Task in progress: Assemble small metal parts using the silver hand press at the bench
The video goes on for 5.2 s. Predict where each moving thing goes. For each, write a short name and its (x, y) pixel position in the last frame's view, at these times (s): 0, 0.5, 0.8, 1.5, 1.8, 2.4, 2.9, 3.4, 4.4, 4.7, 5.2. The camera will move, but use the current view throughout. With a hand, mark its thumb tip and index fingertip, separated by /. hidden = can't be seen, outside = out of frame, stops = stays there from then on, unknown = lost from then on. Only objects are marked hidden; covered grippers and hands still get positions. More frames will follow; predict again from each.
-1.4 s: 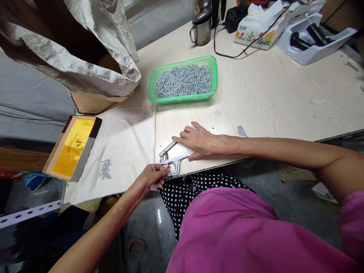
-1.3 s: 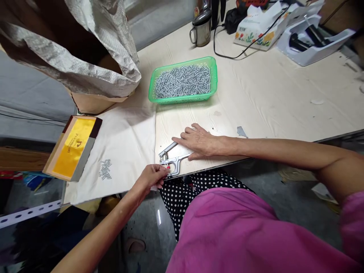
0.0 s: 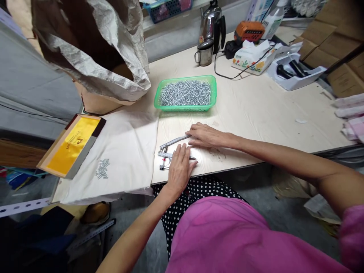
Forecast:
silver hand press: (171, 154) (168, 155) (168, 155) (170, 158) (168, 157) (170, 155) (171, 156) (174, 157) (177, 152) (181, 151) (172, 157)
left hand: (194, 162)/(192, 148) (200, 167)/(195, 153) (205, 170)/(197, 158) (103, 164)/(107, 168) (102, 164)/(105, 168) (160, 162)/(160, 165) (167, 162)/(163, 167) (173, 166)/(166, 169) (185, 155)/(184, 141) (185, 152)/(184, 151) (196, 168)/(195, 153)
right hand: (188, 144)/(187, 139) (168, 151)/(167, 152) (156, 167)/(156, 171) (176, 125)/(177, 124) (180, 152)/(180, 154) (184, 156)/(185, 159) (186, 154)/(186, 159) (185, 158)/(183, 153) (188, 157)/(186, 145) (186, 150)/(187, 152) (185, 138)/(183, 136)

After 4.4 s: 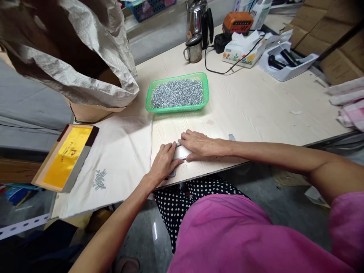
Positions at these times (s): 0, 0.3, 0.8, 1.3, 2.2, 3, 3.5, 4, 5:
silver hand press: (174, 155) (178, 154) (169, 161) (173, 161) (166, 163) (168, 164) (169, 161) stops
left hand: (182, 158)/(180, 144) (182, 155)/(181, 153) (195, 170)/(191, 154) (203, 182)/(198, 173) (101, 172)/(105, 172) (105, 164)/(105, 170) (163, 169)/(160, 173) (169, 170)/(164, 173) (164, 167)/(162, 167)
right hand: (186, 159)/(183, 147) (183, 152)/(185, 154) (180, 140)/(179, 138) (166, 173)/(169, 173) (171, 153)/(171, 152) (176, 157)/(175, 157) (182, 158)/(182, 163) (182, 160)/(180, 165) (181, 160)/(173, 149)

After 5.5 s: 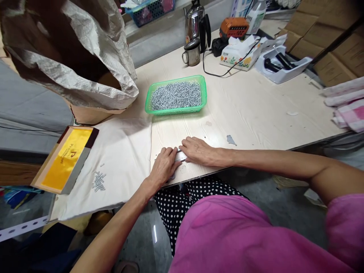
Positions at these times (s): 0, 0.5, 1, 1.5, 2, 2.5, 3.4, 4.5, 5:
silver hand press: (176, 155) (166, 157) (166, 166) (163, 167) (161, 167) (170, 166) (169, 163) (170, 166) (175, 160)
left hand: (180, 162)/(178, 151) (180, 162)/(179, 151) (197, 173)/(192, 160) (92, 182)/(97, 179) (100, 167)/(104, 171) (153, 170)/(153, 170) (167, 173)/(163, 177) (164, 174)/(162, 178) (179, 164)/(178, 150)
right hand: (185, 157)/(184, 152) (184, 160)/(180, 146) (165, 154)/(165, 154) (152, 178)/(156, 180) (166, 110)/(161, 108) (182, 164)/(185, 164) (186, 161)/(184, 165) (182, 164)/(170, 150) (186, 163)/(183, 152)

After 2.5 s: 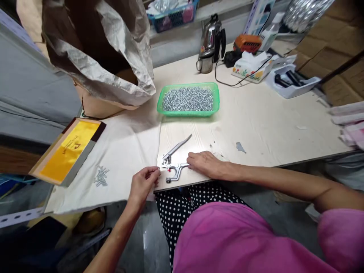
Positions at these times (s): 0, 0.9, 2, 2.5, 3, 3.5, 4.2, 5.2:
silver hand press: (177, 166) (178, 164) (178, 166) (183, 161) (183, 159) (175, 167) (174, 170) (177, 166)
left hand: (162, 169)/(160, 169) (175, 173)/(169, 178) (171, 174)/(168, 178) (186, 166)/(185, 152) (186, 164)/(185, 152) (205, 179)/(201, 162) (101, 175)/(106, 174) (171, 174)/(168, 177)
right hand: (189, 166)/(192, 166) (194, 163)/(191, 168) (189, 166)/(179, 150) (193, 165)/(191, 154) (191, 164)/(190, 153) (179, 144)/(178, 145) (163, 133)/(163, 135) (186, 168)/(187, 168)

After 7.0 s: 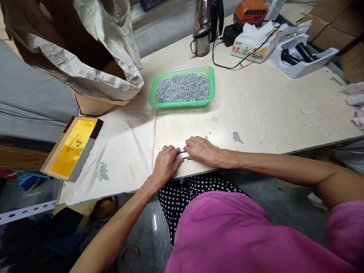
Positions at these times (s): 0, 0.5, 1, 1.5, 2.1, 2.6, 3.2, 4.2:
silver hand press: (179, 155) (170, 153) (172, 159) (177, 156) stops
small pile of metal pins: (102, 171) (102, 171) (102, 171) (102, 171) (102, 171) (102, 171) (103, 176) (126, 164)
left hand: (181, 158)/(181, 153) (186, 162)/(186, 149) (205, 173)/(197, 157) (218, 174)/(206, 155) (96, 165)/(100, 167) (93, 178)/(91, 173) (93, 183)/(90, 176) (91, 182)/(89, 176)
right hand: (186, 155)/(188, 153) (184, 142)/(181, 137) (169, 162)/(170, 163) (158, 158)/(159, 161) (182, 137)/(180, 131) (156, 157)/(150, 149) (113, 196)/(104, 185) (137, 177)/(131, 161)

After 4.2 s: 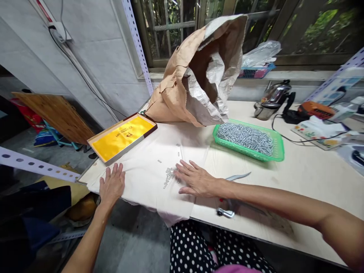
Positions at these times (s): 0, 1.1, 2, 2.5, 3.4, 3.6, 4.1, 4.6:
left hand: (122, 174)/(121, 167) (177, 145)/(178, 148) (169, 161)/(167, 160) (242, 202)/(226, 202) (240, 209)/(223, 211) (237, 213)/(223, 215) (240, 217)/(224, 219) (237, 215)/(223, 219)
right hand: (178, 196)/(174, 174) (244, 187)/(233, 178) (252, 206)/(247, 198) (249, 203)/(248, 207) (253, 203)/(249, 208) (253, 205)/(247, 208) (245, 213)/(235, 180) (244, 207)/(241, 188)

